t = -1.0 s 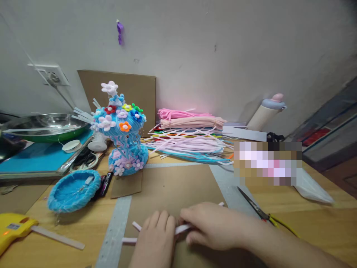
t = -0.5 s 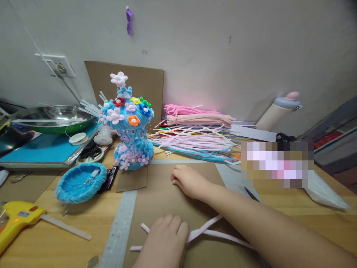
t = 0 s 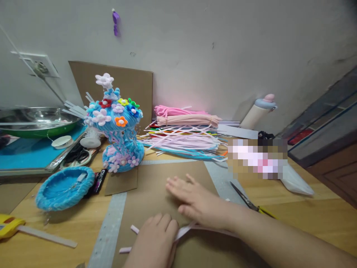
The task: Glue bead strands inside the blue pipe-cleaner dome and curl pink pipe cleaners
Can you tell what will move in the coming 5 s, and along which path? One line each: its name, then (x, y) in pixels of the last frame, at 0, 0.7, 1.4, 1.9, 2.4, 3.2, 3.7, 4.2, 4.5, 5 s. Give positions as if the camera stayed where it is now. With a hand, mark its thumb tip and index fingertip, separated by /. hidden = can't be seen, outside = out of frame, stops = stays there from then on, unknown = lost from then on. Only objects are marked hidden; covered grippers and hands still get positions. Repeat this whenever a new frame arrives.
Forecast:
bunch of pale pink pipe cleaners: (181, 232) (189, 229) (187, 229) (186, 221) (178, 219) (180, 213) (185, 212) (184, 213) (181, 208) (175, 215)
left hand: (172, 237)/(177, 237) (172, 236)/(174, 240) (170, 234)/(172, 237) (169, 230)/(173, 227) (163, 209)/(165, 218) (175, 233)/(177, 237) (177, 237)/(182, 205) (175, 238)/(182, 206) (183, 244)/(188, 225) (172, 216)/(171, 197)
right hand: (181, 211)/(169, 187) (196, 143)/(189, 134) (178, 107)/(177, 111) (185, 186)/(192, 193) (189, 205)/(189, 211) (180, 203)/(178, 201) (196, 131)/(197, 126) (219, 136)/(221, 142) (204, 193)/(200, 199) (183, 235)/(177, 209)

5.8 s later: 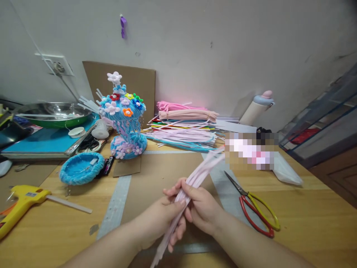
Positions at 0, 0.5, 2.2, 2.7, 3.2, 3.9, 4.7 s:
black and magenta lighter: (108, 165) (108, 165) (105, 168) (197, 202) (211, 167) (192, 203) (189, 191)
bunch of pale pink pipe cleaners: (187, 191) (200, 181) (192, 189) (196, 179) stops
pale pink pipe cleaner: hidden hidden (179, 185) (181, 180) (182, 177) (131, 177) (107, 173)
left hand: (189, 199)/(189, 217) (166, 180)/(179, 179) (115, 143)/(112, 142) (177, 188)/(179, 197) (188, 177)/(187, 176) (160, 193)/(158, 189) (128, 175)/(128, 173)
right hand: (181, 179)/(176, 186) (209, 160)/(208, 161) (202, 173)/(204, 159) (185, 208)/(179, 185) (205, 162)/(204, 163) (177, 211)/(177, 216) (191, 175)/(184, 192)

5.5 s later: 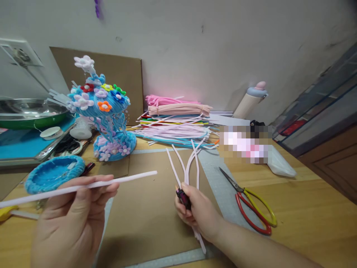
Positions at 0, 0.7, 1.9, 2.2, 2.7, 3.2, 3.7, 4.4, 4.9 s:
black and magenta lighter: (184, 199) (176, 204) (187, 187) (185, 189) (202, 172) (182, 209) (188, 190) (183, 188) (181, 202)
pale pink pipe cleaner: (78, 189) (82, 201) (136, 180) (146, 188) (149, 193) stops
pale pink pipe cleaner: hidden hidden hidden hidden (188, 171) (119, 202) (116, 176) (69, 176) (72, 182)
left hand: (91, 184)/(94, 181) (100, 199)/(104, 196) (147, 188)/(141, 198) (148, 188)/(144, 196) (151, 187)/(145, 196) (165, 209)/(170, 203) (141, 190)/(140, 183) (96, 174)/(93, 176) (103, 182)/(100, 182)
right hand: (179, 182)/(184, 210) (176, 194)/(187, 216) (184, 193)/(189, 195) (189, 197)/(187, 198) (189, 174)/(197, 176) (176, 225)/(180, 225) (172, 202)/(182, 200) (180, 189)/(183, 200) (176, 187)/(184, 215)

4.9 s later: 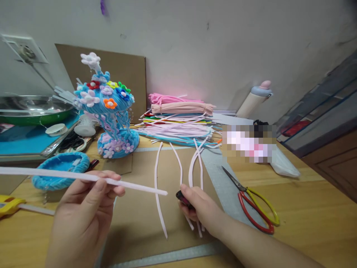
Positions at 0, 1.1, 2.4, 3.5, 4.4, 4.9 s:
black and magenta lighter: (185, 199) (184, 202) (182, 194) (190, 212) (188, 190) (192, 190)
pale pink pipe cleaner: (81, 176) (82, 179) (153, 195) (154, 199) stops
pale pink pipe cleaner: (181, 182) (181, 182) (182, 185) (94, 210) (95, 175) (93, 187)
left hand: (111, 177)/(107, 178) (109, 180)/(106, 180) (160, 190)/(152, 190) (147, 197)/(151, 196) (119, 181)/(117, 181) (125, 183)/(122, 183)
right hand: (180, 184)/(188, 212) (179, 186)/(187, 213) (182, 201)/(188, 201) (178, 217)/(185, 217) (176, 197)/(172, 194) (176, 194)/(179, 201)

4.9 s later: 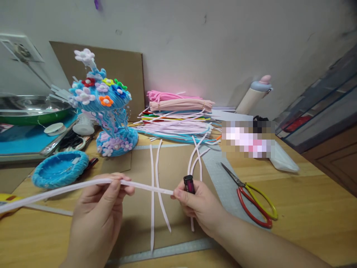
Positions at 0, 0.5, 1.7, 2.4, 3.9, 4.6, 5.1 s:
black and magenta lighter: (190, 186) (190, 190) (185, 184) (186, 183) (163, 199) (166, 200) (171, 200)
pale pink pipe cleaner: (158, 185) (158, 185) (158, 185) (158, 185) (152, 203) (154, 203) (162, 188)
pale pink pipe cleaner: (86, 184) (87, 175) (86, 175) (132, 175) (146, 192) (143, 198) (124, 176)
left hand: (122, 180)/(119, 181) (105, 176)/(101, 177) (102, 177)/(99, 179) (143, 182)/(136, 192) (156, 197)/(147, 206) (148, 193)/(139, 204) (132, 178)/(121, 190)
right hand: (173, 190)/(176, 197) (186, 172)/(185, 194) (179, 189)/(182, 190) (189, 187)/(190, 188) (168, 201)/(148, 191) (171, 202)/(154, 195) (176, 202)/(158, 195)

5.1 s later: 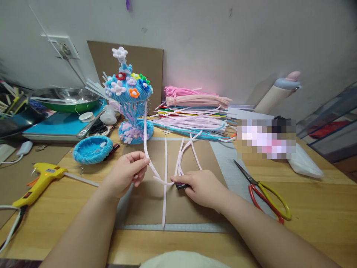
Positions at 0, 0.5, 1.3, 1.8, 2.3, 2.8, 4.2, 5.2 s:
black and magenta lighter: (183, 185) (194, 183) (204, 165) (193, 189) (192, 181) (199, 176) (198, 198) (192, 180)
bunch of pale pink pipe cleaners: (189, 167) (189, 167) (197, 169) (206, 163) stops
pale pink pipe cleaner: (176, 173) (185, 185) (181, 179) (181, 179) (181, 179) (181, 179) (170, 151) (105, 124)
pale pink pipe cleaner: (147, 156) (156, 161) (159, 169) (161, 172) (162, 157) stops
left hand: (153, 159)/(143, 168) (160, 168)/(154, 173) (161, 180)/(155, 185) (160, 176)/(156, 181) (166, 178)/(176, 173) (163, 174)/(173, 171) (183, 160)/(179, 164) (129, 146)/(124, 139)
right hand: (188, 187)/(172, 179) (199, 185)/(180, 177) (203, 167)/(195, 158) (193, 185)/(176, 179) (200, 180)/(178, 171) (205, 175)/(190, 172) (184, 191)/(188, 195) (184, 183)/(191, 186)

